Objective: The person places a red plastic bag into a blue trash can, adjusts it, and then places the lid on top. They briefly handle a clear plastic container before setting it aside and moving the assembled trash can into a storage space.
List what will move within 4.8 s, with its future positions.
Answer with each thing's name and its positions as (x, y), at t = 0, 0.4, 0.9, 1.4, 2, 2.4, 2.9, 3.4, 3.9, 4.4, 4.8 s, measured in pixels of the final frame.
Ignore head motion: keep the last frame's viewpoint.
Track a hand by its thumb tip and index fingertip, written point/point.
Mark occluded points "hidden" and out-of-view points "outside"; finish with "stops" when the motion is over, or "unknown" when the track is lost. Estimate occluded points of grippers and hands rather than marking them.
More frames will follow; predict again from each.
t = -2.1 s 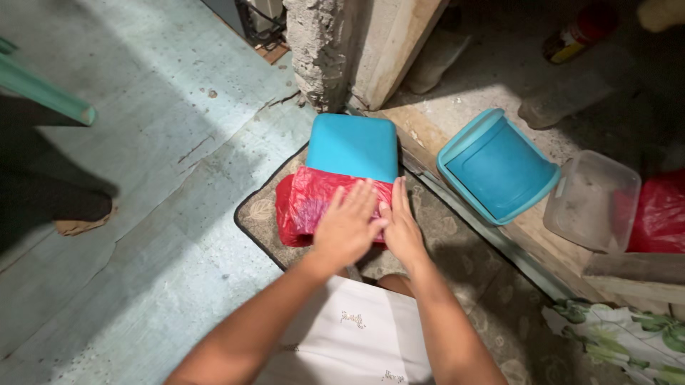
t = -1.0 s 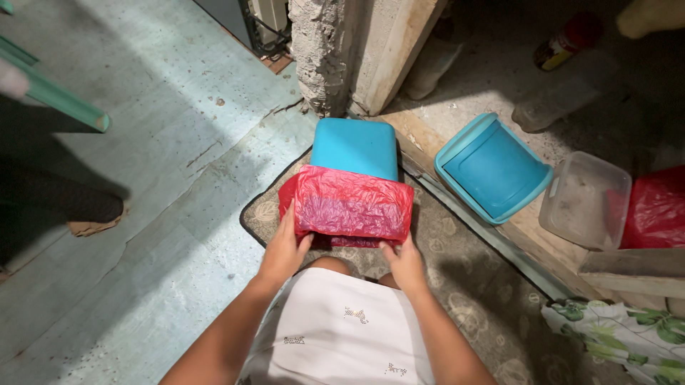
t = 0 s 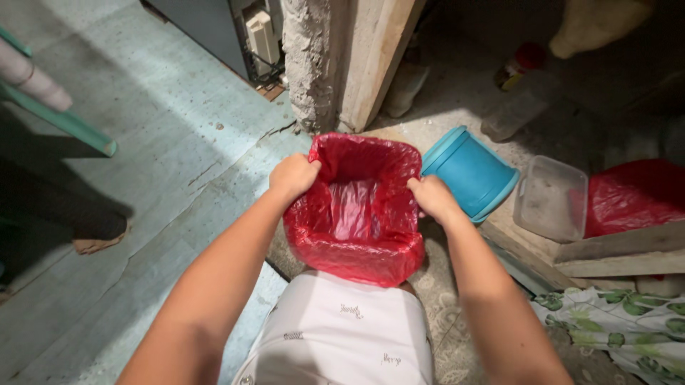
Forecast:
left hand: (316, 163)/(311, 170) (324, 155)/(315, 163) (277, 202)/(284, 206) (293, 243)/(300, 234) (296, 234)/(301, 232) (267, 227)/(269, 218) (289, 204)/(314, 201) (289, 260)/(294, 255) (306, 249)/(315, 246) (301, 246)/(304, 242) (287, 243)/(293, 240)
right hand: (410, 180)/(413, 197) (410, 175)/(415, 192) (441, 224)/(443, 216) (417, 256)/(409, 252) (410, 243)/(407, 235) (438, 256)/(438, 251) (420, 224)/(399, 216) (431, 260)/(415, 259) (419, 258)/(408, 251) (428, 253)/(414, 242) (436, 253)/(423, 249)

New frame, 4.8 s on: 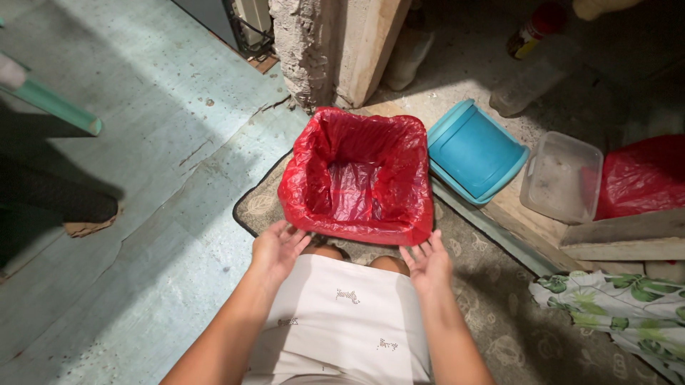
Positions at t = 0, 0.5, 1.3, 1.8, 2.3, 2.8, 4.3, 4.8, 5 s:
left hand: (283, 223)/(289, 219) (278, 202)/(292, 197) (276, 170)/(295, 170) (283, 158)/(306, 165) (286, 151)/(306, 150) (282, 140)/(303, 152) (357, 175)/(351, 173) (343, 199)/(352, 182) (343, 203)/(350, 183)
right hand: (439, 232)/(425, 228) (420, 221)/(409, 213) (430, 197)/(417, 202) (419, 204)/(407, 196) (432, 175)/(413, 173) (432, 177)/(415, 178) (361, 204)/(361, 183) (369, 199)/(352, 182) (368, 197)/(353, 181)

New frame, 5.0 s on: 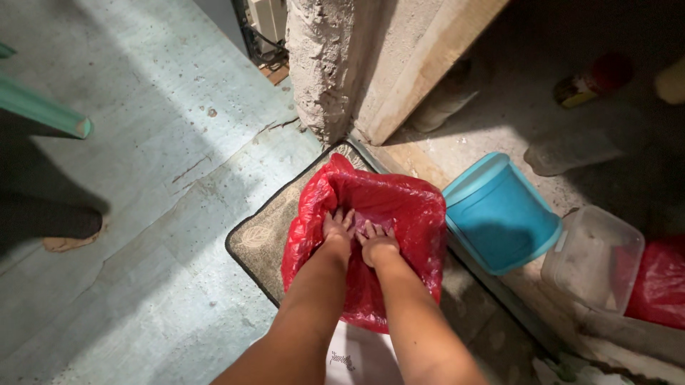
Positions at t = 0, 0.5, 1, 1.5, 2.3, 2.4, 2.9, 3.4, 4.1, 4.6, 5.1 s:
red plastic bin liner: (367, 241) (363, 246) (360, 249) (362, 256) (362, 252) (361, 252) (367, 254) (367, 259) (370, 260) (367, 260) (369, 248)
left hand: (345, 252)/(354, 227) (340, 252)/(356, 225) (337, 247)/(355, 221) (341, 240)/(355, 219) (336, 245)/(349, 221) (336, 244)/(349, 221) (335, 243)/(347, 217) (329, 241)/(351, 216) (320, 249)/(349, 225) (339, 241)/(348, 218) (361, 247)/(356, 236)
right hand: (372, 254)/(358, 231) (371, 251)/(358, 230) (371, 251)/(358, 227) (372, 248)/(358, 222) (371, 243)/(358, 214) (369, 243)/(357, 214) (372, 238)/(361, 213) (368, 238)/(370, 225) (378, 248)/(379, 230) (373, 246)/(380, 231) (361, 256)/(361, 252)

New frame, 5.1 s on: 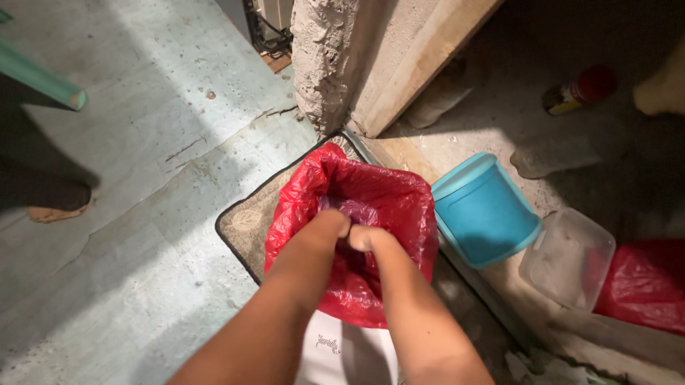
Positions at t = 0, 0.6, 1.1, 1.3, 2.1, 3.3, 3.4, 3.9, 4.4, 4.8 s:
red plastic bin liner: (354, 233) (353, 239) (353, 229) (351, 237) (349, 247) (349, 235) (348, 237) (352, 247) (351, 246) (348, 254)
left hand: (346, 232)/(342, 222) (341, 239)/(339, 234) (347, 223)/(344, 217) (352, 235)/(349, 232) (282, 207)/(312, 211) (332, 152)/(335, 162) (329, 149)/(331, 160) (380, 144)/(360, 155) (282, 134)/(306, 134) (276, 189)/(310, 174)
right hand: (345, 239)/(346, 237) (344, 246)/(343, 242) (350, 226)/(345, 221) (363, 229)/(349, 217) (424, 253)/(400, 243) (412, 200)/(410, 188) (415, 199)/(409, 194) (414, 177)/(400, 176) (450, 211)/(449, 193) (424, 243)/(414, 222)

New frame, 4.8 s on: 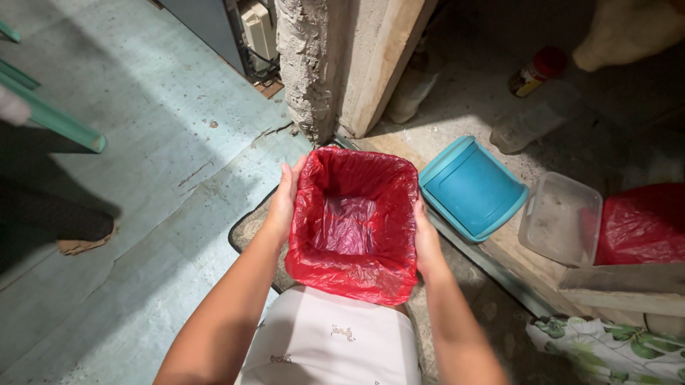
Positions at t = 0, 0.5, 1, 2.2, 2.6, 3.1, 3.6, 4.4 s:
left hand: (281, 163)/(310, 155) (268, 184)/(277, 168) (329, 296)/(329, 259) (363, 293)/(381, 266) (362, 273)/(368, 267) (363, 271)/(371, 265) (364, 275)/(371, 267) (392, 265)/(387, 244)
right hand: (420, 200)/(410, 188) (428, 220)/(430, 199) (386, 306)/(392, 265) (430, 270)/(443, 253) (429, 238)/(419, 233) (404, 231)/(397, 226) (399, 232)/(400, 205) (494, 211)/(527, 205)

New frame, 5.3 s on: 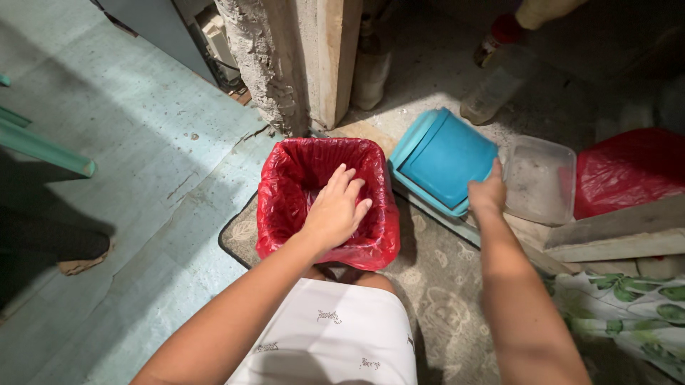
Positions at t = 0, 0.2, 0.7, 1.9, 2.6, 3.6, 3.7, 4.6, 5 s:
blue swing-top lid: (445, 160) (444, 151) (385, 144) (327, 196) (326, 200) (325, 198) (325, 197) (334, 174) (332, 173)
left hand: (368, 203)/(361, 182) (374, 201)/(364, 172) (323, 188)/(296, 143) (278, 233)/(264, 205) (280, 238)/(272, 218) (302, 238)/(293, 167) (303, 239)/(294, 166) (291, 210)/(259, 163) (289, 206)/(255, 171)
right hand: (476, 183)/(500, 155) (478, 179)/(502, 150) (442, 182)/(462, 132) (371, 221)/(376, 174) (369, 223)/(375, 177) (346, 186)/(352, 163) (347, 186)/(353, 161) (363, 209)/(394, 164) (358, 203)/(394, 160)

